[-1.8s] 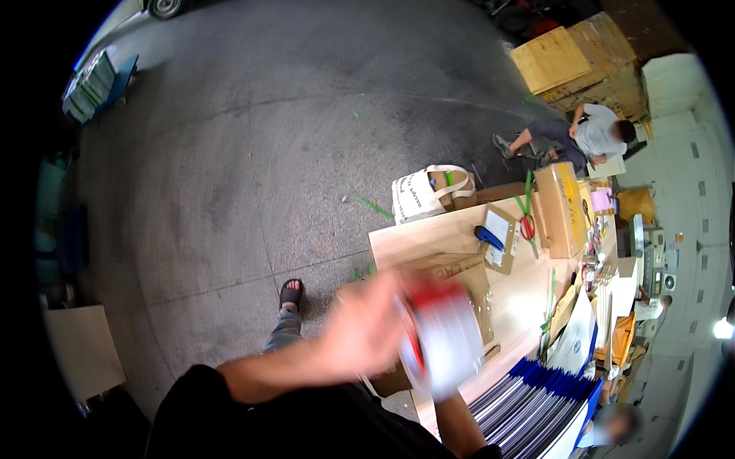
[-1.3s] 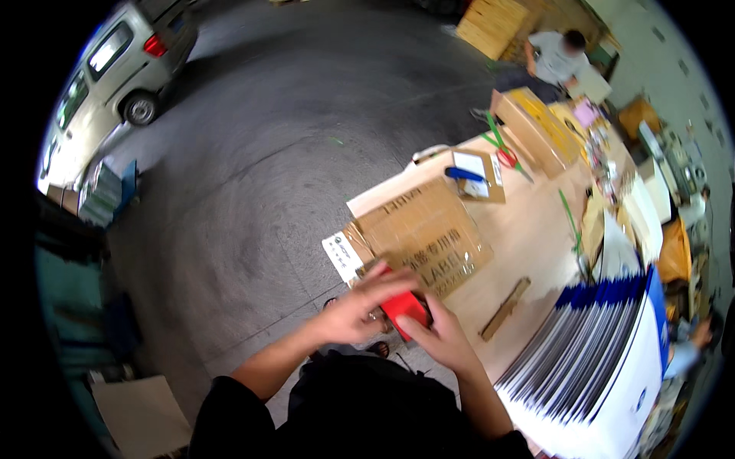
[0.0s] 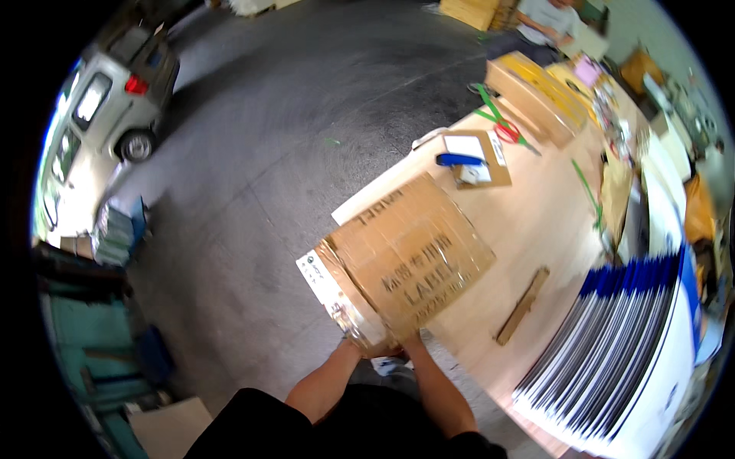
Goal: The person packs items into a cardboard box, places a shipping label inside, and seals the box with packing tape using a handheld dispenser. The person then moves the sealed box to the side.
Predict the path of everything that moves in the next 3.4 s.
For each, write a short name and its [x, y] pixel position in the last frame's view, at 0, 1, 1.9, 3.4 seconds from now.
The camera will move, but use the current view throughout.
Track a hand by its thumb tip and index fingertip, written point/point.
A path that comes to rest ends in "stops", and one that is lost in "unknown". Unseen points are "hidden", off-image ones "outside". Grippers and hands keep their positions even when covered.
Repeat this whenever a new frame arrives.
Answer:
red packing tape dispenser: hidden [313, 209] [369, 301] [482, 356]
left hand: [370, 308]/[390, 314] [305, 209]/[315, 211] [341, 221]/[332, 229] [424, 312]/[421, 325]
right hand: [385, 320]/[390, 306] [384, 274]/[396, 240] [373, 314]/[382, 289] [487, 386]/[506, 365]

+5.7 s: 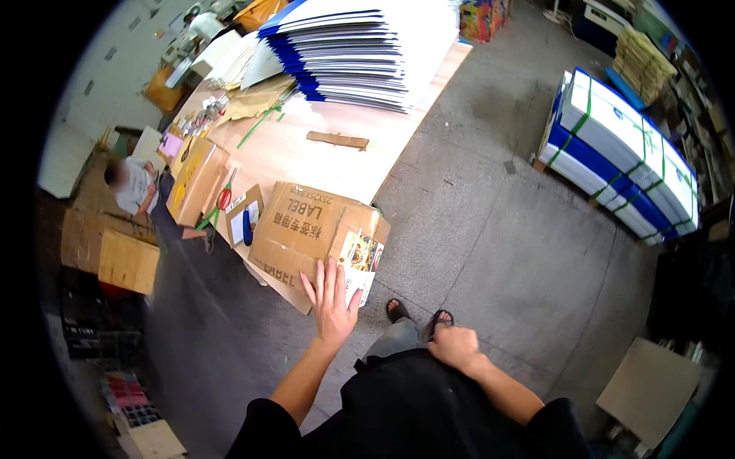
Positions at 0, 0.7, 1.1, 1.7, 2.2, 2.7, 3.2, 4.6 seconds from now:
red packing tape dispenser: hidden [455, 304] [457, 282] [313, 160] [300, 163] stops
blue utility knife: [247, 227] [247, 227] [247, 227] [247, 227] [255, 228] [264, 291] [285, 355] [239, 209]
flat cardboard piece with white shipping label: [243, 218] [243, 218] [243, 218] [243, 218] [243, 218] [243, 215] [264, 219] [238, 354]
long narrow cardboard strip: [338, 140] [338, 140] [338, 140] [338, 140] [354, 139] [254, 228] [268, 210] [265, 289]
small cardboard scrap with white sticker: [254, 213] [254, 213] [254, 213] [254, 213] [254, 213] [264, 223] [278, 209] [261, 339]
left hand: [358, 292]/[339, 266] [286, 242]/[261, 241] [282, 236]/[258, 235] [288, 242]/[267, 236] [267, 240]/[256, 245] [284, 294]/[285, 297] [303, 363]/[299, 364] [259, 374]/[265, 359]
right hand: [431, 341]/[440, 333] [456, 308]/[468, 295] [461, 270]/[465, 265] [346, 180]/[328, 162] [358, 146]/[363, 137] [273, 225]/[258, 200] [285, 211]/[280, 182] [272, 329]/[282, 324]

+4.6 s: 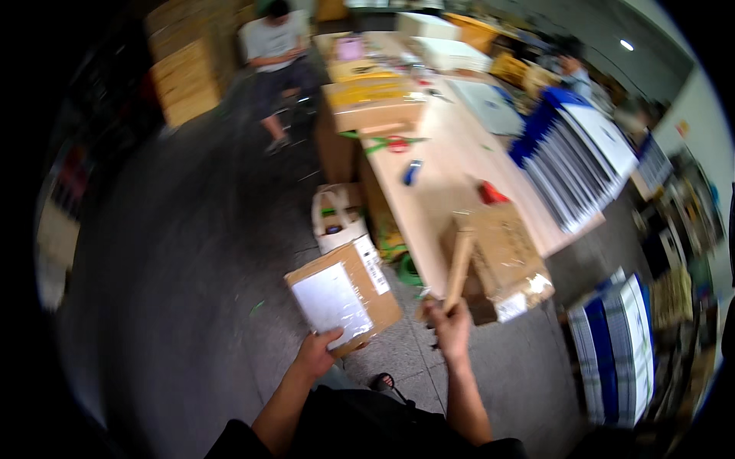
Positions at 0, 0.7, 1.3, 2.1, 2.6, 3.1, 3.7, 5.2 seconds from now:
flat cardboard piece with white shipping label: [343, 297] [210, 245] [178, 167] [178, 103] [175, 93] [181, 93] [183, 110] [257, 137]
long narrow cardboard strip: [458, 270] [228, 221] [184, 149] [188, 90] [187, 77] [198, 78] [202, 97] [290, 129]
small cardboard scrap with white sticker: [426, 309] [219, 263] [182, 187] [168, 113] [152, 123] [157, 96] [166, 124] [252, 99]
left hand: [340, 331]/[351, 319] [224, 268]/[235, 263] [186, 192]/[187, 194] [169, 115]/[173, 116] [152, 125]/[155, 124] [161, 99]/[166, 98] [174, 127]/[173, 130] [250, 111]/[262, 109]
right hand: [425, 304]/[430, 305] [235, 249]/[237, 251] [193, 158]/[195, 161] [188, 102]/[191, 105] [187, 90]/[187, 91] [185, 96]/[192, 97] [183, 118]/[193, 119] [254, 150]/[264, 157]

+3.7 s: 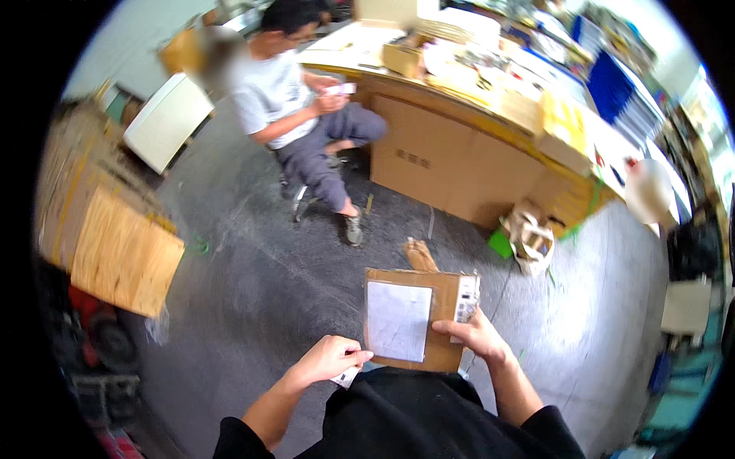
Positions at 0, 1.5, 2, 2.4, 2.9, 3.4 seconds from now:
blue utility knife: [617, 176] [617, 176] [617, 176] [617, 176] [617, 176] [639, 178]
flat cardboard piece with white shipping label: [418, 319] [586, 241] [600, 234] [613, 211] [588, 179] [596, 190]
long narrow cardboard strip: [420, 257] [603, 204] [610, 201] [624, 183] [618, 176] [620, 173]
small cardboard scrap with white sticker: [347, 374] [572, 207] [568, 241] hidden hidden hidden
left hand: [370, 358]/[358, 362] [574, 214]/[579, 202] [568, 228]/[567, 224] [591, 195]/[590, 200] [587, 176]/[579, 179] [595, 187]/[583, 182]
right hand: [434, 327]/[434, 307] [599, 246]/[593, 244] [611, 236]/[603, 240] [624, 215]/[617, 216] [614, 191]/[618, 187] [630, 190]/[623, 188]

